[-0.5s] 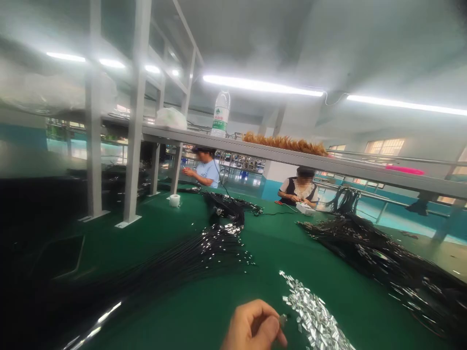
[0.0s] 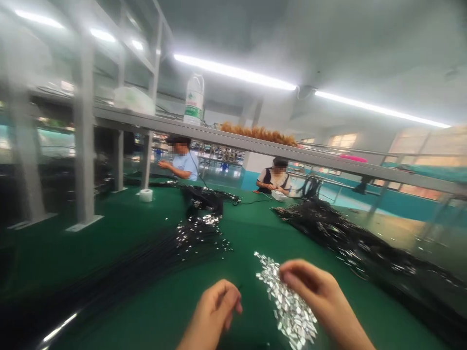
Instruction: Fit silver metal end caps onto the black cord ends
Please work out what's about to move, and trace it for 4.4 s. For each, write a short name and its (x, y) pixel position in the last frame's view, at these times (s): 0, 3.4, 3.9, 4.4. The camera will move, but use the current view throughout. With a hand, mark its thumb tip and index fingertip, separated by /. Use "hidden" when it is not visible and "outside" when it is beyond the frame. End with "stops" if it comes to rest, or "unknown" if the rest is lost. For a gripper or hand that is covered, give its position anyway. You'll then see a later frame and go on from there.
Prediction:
black cord bunch: (238, 290) (191, 345) (87, 334) hidden
left hand: (243, 286)/(241, 308) outside/(200, 348) (100, 322)/(97, 342) (143, 306)/(155, 300)

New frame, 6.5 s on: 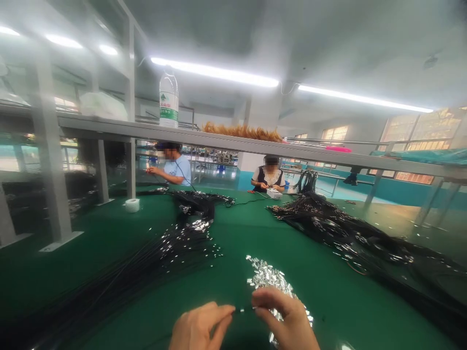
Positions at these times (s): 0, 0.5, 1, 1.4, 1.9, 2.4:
black cord bunch: hidden hidden (239, 328) (239, 321) stops
right hand: (254, 309)/(252, 300) (252, 313)/(251, 303) (255, 319)/(250, 300) (279, 318)/(267, 316) (270, 315)/(262, 315) (272, 310)/(257, 304)

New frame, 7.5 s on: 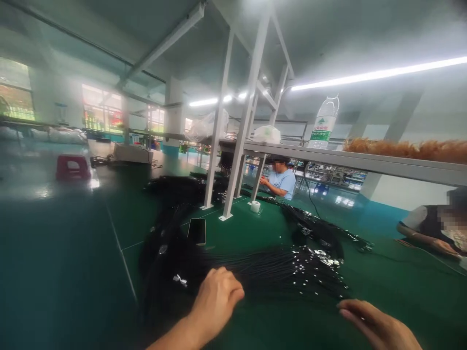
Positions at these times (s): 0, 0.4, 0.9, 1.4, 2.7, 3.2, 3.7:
left hand: (243, 288)/(245, 304) (249, 301)/(256, 305) (270, 286)/(281, 284) outside outside unknown
right hand: (340, 310)/(337, 308) (356, 323)/(352, 322) outside outside outside outside outside

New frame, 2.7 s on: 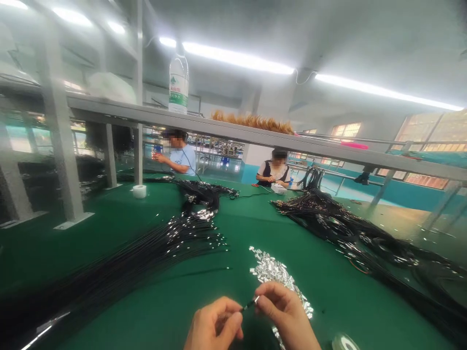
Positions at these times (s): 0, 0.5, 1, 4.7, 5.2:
right hand: (257, 298)/(258, 297) (255, 304)/(255, 303) (269, 316)/(263, 305) unknown

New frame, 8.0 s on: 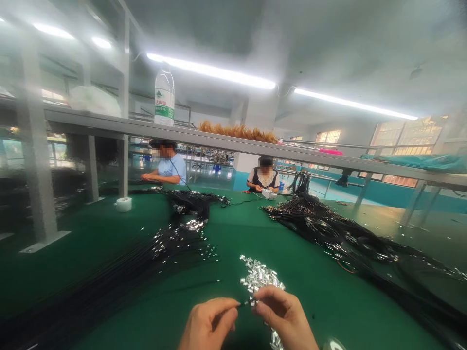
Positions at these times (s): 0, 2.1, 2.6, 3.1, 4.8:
black cord bunch: (241, 305) hidden (156, 348) hidden hidden

